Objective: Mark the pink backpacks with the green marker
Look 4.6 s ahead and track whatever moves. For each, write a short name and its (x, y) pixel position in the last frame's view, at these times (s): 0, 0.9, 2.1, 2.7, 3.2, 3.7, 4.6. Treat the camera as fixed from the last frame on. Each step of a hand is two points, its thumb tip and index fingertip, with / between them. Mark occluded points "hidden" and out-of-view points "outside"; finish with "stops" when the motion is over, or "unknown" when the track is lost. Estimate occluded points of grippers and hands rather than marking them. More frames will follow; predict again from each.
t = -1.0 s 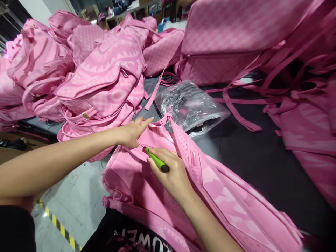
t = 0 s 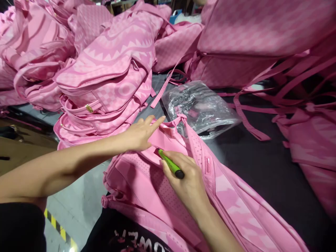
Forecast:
green marker: (171, 164) (165, 161) hidden (226, 211) (227, 182) (171, 149) (143, 137)
pink backpack: (189, 196) (183, 193) (173, 180) (166, 199) (166, 199) (165, 197) (160, 192)
small black card: hidden hidden hidden (190, 175) (173, 155) (156, 148) hidden
left hand: (150, 143)/(165, 117) (148, 141)/(163, 118) (148, 141)/(161, 119) (194, 158)/(192, 148) (170, 151)/(166, 150) (139, 154)/(133, 126) (136, 150)/(133, 129)
right hand: (164, 160)/(162, 153) (159, 158)/(156, 152) (212, 130)/(217, 126) (228, 182)/(205, 161) (178, 173)/(182, 166) (170, 153)/(163, 150) (137, 142)/(133, 143)

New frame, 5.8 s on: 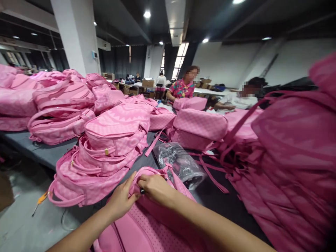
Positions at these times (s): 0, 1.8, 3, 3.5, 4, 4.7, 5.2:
green marker: (142, 190) hidden hidden outside hidden hidden (232, 239)
pink backpack: (150, 220) (180, 112) hidden (181, 111) stops
pink backpack: (120, 125) (120, 125) hidden (148, 247) (149, 232) (152, 214) (152, 225)
left hand: (138, 195)/(137, 173) (173, 124)/(172, 119) unknown

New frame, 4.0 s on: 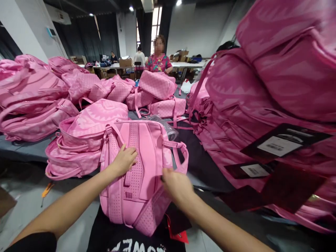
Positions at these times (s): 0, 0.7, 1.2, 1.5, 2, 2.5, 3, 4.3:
green marker: hidden hidden (179, 153) (167, 147) (173, 162) (172, 159) (170, 159) (154, 162)
pink backpack: (136, 174) (137, 165) (138, 171) (137, 170) (136, 161) (136, 161) (138, 164) (162, 191)
left hand: (137, 159)/(137, 157) (157, 139)/(152, 136) (153, 149)/(152, 143) (153, 151)/(151, 145) (153, 158)/(152, 155) (155, 157)/(152, 155) (156, 156)/(153, 154) (144, 149)/(145, 131)
right hand: (162, 174)/(162, 174) (171, 176)/(162, 161) (197, 135)/(173, 144) (161, 141)/(164, 140) (166, 158)/(167, 160) (163, 156)/(164, 158) (162, 157)/(163, 158) (151, 160)/(146, 152)

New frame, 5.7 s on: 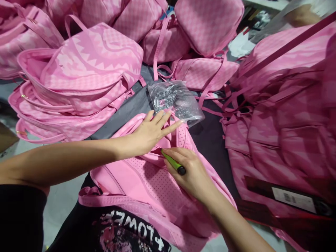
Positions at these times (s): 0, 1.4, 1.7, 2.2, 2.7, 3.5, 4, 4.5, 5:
green marker: (173, 162) (168, 157) (168, 157) (165, 157) (157, 154) (152, 150) (152, 150) (154, 151) (156, 155)
pink backpack: (160, 182) (159, 176) (158, 175) (160, 176) (166, 180) (169, 180) (167, 179) (166, 178) (162, 178)
left hand: (157, 138)/(181, 120) (157, 138)/(177, 118) (156, 136)/(175, 118) (156, 135)/(174, 118) (142, 142)/(163, 110) (134, 133)/(160, 114) (137, 130)/(159, 114) (137, 131)/(159, 114) (134, 129)/(156, 116)
right hand: (167, 160)/(161, 154) (160, 154)/(155, 151) (161, 156)/(157, 152) (159, 154)/(155, 151) (150, 152)/(147, 146) (146, 149)/(144, 143) (145, 147)/(142, 142) (145, 147)/(142, 142) (150, 154)/(145, 152)

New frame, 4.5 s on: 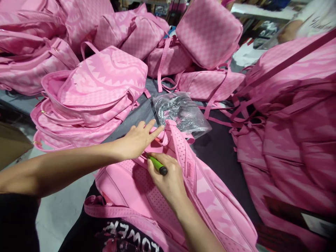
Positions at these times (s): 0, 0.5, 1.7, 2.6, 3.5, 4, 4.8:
green marker: (157, 165) (159, 170) hidden (185, 128) (188, 205) (176, 159) (138, 155)
pink backpack: (171, 195) (167, 194) (163, 180) (166, 180) (153, 209) (149, 211) (144, 187)
small black card: hidden hidden hidden hidden (169, 177) (160, 149) hidden
left hand: (141, 143)/(162, 126) (138, 141)/(159, 128) (128, 146)/(147, 127) (127, 141)/(146, 127) (174, 169)/(165, 167) (126, 154)/(124, 146) (121, 157)/(117, 139)
right hand: (149, 160)/(145, 155) (153, 168)/(148, 166) (186, 125)/(191, 122) (184, 130)/(185, 127) (190, 178)/(171, 165) (175, 158)/(163, 152) (143, 151)/(141, 152)

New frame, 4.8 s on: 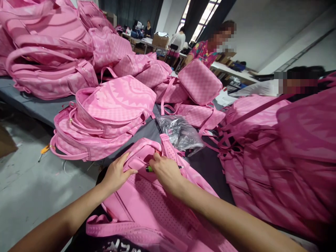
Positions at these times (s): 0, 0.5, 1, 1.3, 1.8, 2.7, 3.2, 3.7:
green marker: (150, 169) (148, 166) (145, 151) (147, 149) (233, 224) (165, 155) (171, 162) (198, 180)
pink backpack: (158, 200) (157, 202) (157, 206) (163, 204) (181, 213) (155, 198) (154, 181) (167, 183)
left hand: (134, 168)/(131, 152) (133, 169)/(130, 152) (132, 166)/(129, 151) (132, 165)/(129, 150) (180, 208)/(187, 194) (144, 153)/(144, 140) (145, 149)/(145, 138) (161, 141)/(161, 136)
right hand: (156, 165)/(152, 165) (146, 166)/(150, 165) (142, 157)/(143, 158) (142, 162)/(144, 160) (217, 223)/(221, 228) (168, 157)/(162, 154) (170, 155)/(170, 157) (193, 165)/(188, 167)

